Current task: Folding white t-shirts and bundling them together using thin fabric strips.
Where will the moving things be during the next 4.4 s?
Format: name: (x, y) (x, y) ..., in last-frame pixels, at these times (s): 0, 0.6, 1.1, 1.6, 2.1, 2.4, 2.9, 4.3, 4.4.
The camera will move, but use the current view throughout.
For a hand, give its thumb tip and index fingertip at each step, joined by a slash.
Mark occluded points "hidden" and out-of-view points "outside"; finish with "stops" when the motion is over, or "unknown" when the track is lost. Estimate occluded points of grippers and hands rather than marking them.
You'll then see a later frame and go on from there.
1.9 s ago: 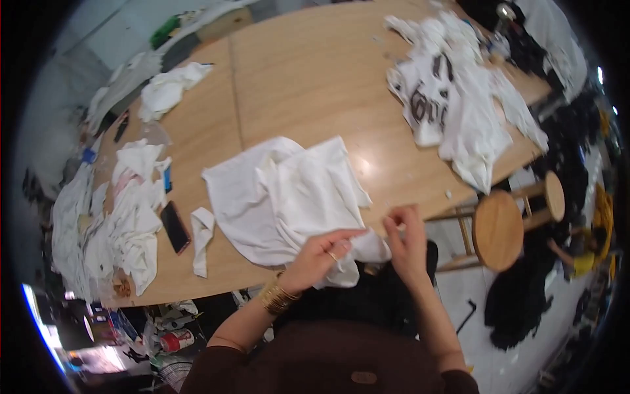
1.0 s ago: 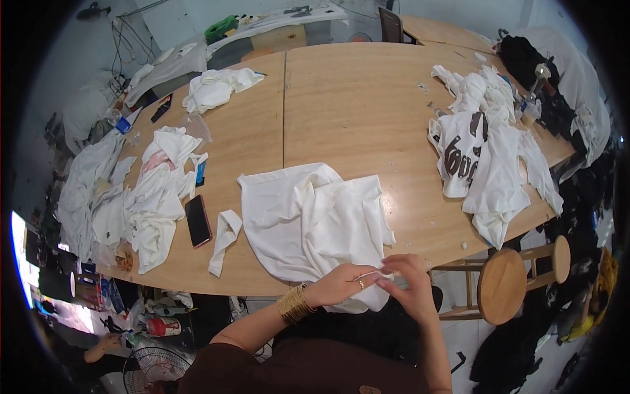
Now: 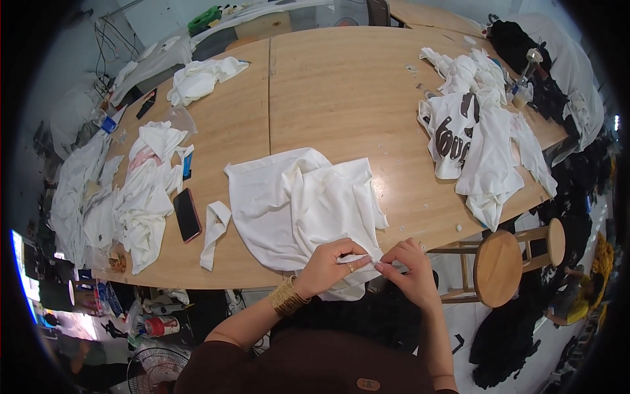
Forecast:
plain white t-shirt: (307, 213) (307, 218) (303, 216) (297, 220) (295, 227) (297, 225) (318, 231) (313, 221) (312, 224)
left hand: (366, 262)/(366, 257) (366, 262)/(366, 256) (364, 255)/(362, 251) (360, 255)/(356, 252) (362, 261)/(352, 255) (351, 264)/(350, 255) (354, 275)/(352, 267) (351, 260)/(353, 259) (355, 264)/(355, 262)
right hand: (380, 268)/(386, 264) (377, 262)/(381, 259) (376, 260)/(380, 256) (372, 259)/(375, 257) (372, 254)/(376, 253) (379, 264)/(380, 259) (383, 278)/(385, 273) (366, 262)/(373, 257) (367, 266)/(374, 262)

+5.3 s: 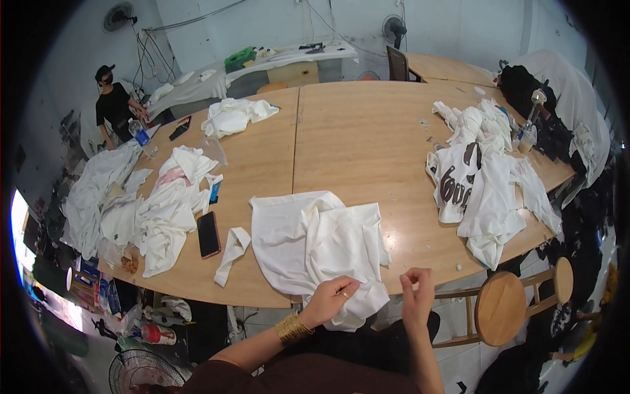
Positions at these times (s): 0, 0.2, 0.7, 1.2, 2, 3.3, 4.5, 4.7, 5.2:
left hand: (356, 287)/(357, 286) (358, 293)/(359, 291) (362, 296)/(362, 291) (363, 296)/(366, 296) (365, 294)/(369, 296) (352, 273)/(360, 274) (374, 292)/(379, 294) (371, 299)/(377, 301) (373, 296)/(371, 300)
right hand: (400, 280)/(405, 279) (380, 298)/(384, 287) (376, 296)/(383, 289) (373, 295)/(375, 291) (371, 298)/(375, 291) (405, 274)/(407, 269) (380, 289)/(384, 287) (385, 291)/(388, 290) (416, 290)/(418, 293)

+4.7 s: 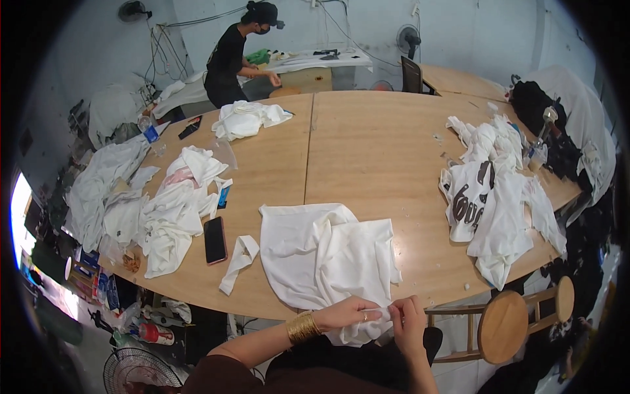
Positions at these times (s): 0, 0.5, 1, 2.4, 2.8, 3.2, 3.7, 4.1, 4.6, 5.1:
left hand: (379, 316)/(384, 317) (381, 313)/(379, 316) (383, 318)/(383, 320) (375, 309)/(378, 309) (373, 314)/(375, 312) (364, 308)/(367, 307) (361, 283)/(368, 274) (334, 106)/(324, 93) (386, 319)/(387, 309) (381, 317)/(380, 312)
right hand: (393, 308)/(397, 308) (425, 308)/(427, 311) (387, 322)/(392, 316) (383, 313)/(386, 306) (379, 313)/(382, 311) (403, 301)/(404, 303) (384, 308)/(386, 306) (376, 307)/(379, 307) (398, 308)/(400, 309) (392, 315)/(394, 312)

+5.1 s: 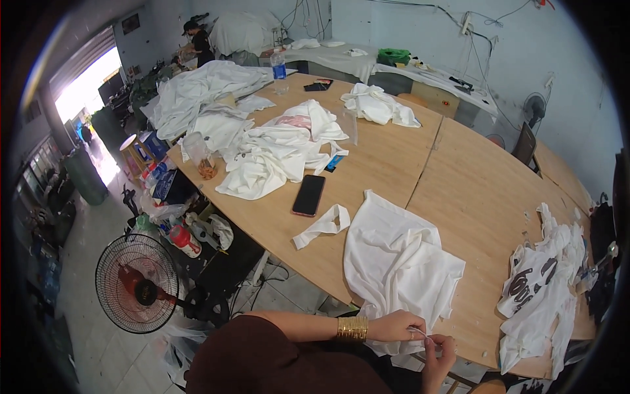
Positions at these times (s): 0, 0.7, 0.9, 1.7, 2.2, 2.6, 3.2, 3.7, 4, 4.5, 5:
plain white t-shirt: (402, 268) (402, 266) (398, 265) (413, 279) (406, 278) (402, 265) (400, 261) (400, 262) (402, 262) (407, 271) (419, 279)
left hand: (422, 338)/(420, 334) (421, 333)/(417, 330) (419, 335)/(416, 332) (474, 132)/(471, 107) (470, 229)/(482, 227) (430, 343)/(437, 332) (431, 330)/(428, 327) (433, 335)/(430, 333) (434, 331)/(431, 331) (426, 312)/(426, 320) (428, 322)/(427, 329)
right hand: (428, 341)/(431, 340) (427, 335)/(428, 334) (427, 338)/(428, 337) (428, 353)/(431, 352) (432, 345)/(436, 343) (437, 335)/(438, 335) (443, 337)/(445, 339) (445, 342)/(447, 341) (445, 345)/(447, 347) (448, 333)/(449, 335) (448, 337)/(448, 339)

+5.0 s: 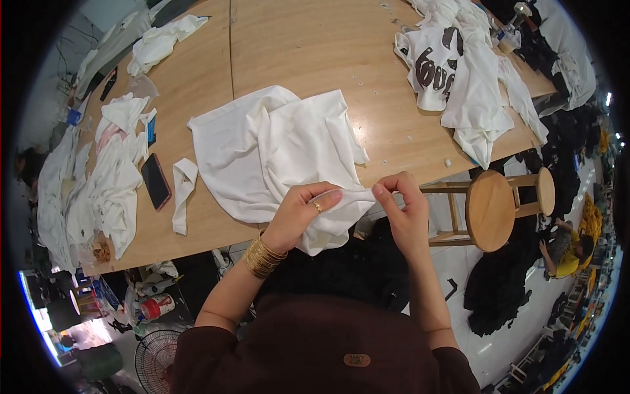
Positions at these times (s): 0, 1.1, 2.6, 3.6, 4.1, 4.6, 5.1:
plain white t-shirt: (283, 160) (266, 156) (269, 155) (269, 157) (270, 157) (271, 152) (276, 158)
left hand: (338, 193)/(347, 197) (333, 195)/(335, 192) (339, 215)/(342, 207) (343, 213)/(346, 206) (342, 212)/(344, 208) (344, 212)/(344, 205) (351, 203)/(351, 206)
right hand: (378, 189)/(382, 188) (359, 192)/(365, 192) (351, 213)/(355, 205) (354, 212)/(357, 204) (353, 208)/(355, 201) (355, 211)/(359, 206) (370, 194)/(375, 192)

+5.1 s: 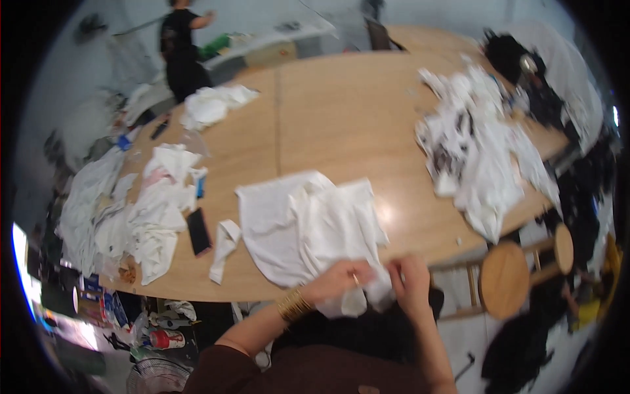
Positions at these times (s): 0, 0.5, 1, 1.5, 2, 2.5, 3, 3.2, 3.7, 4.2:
plain white t-shirt: (313, 232) (329, 230) stops
left hand: (372, 275)/(372, 277) (370, 257)/(376, 262) (368, 260)/(375, 263) (371, 263)/(380, 256) (372, 264)/(381, 259) (373, 263)/(381, 259) (372, 263)/(379, 259) (373, 263)/(380, 259) (372, 263)/(377, 263) (368, 261)/(371, 271)

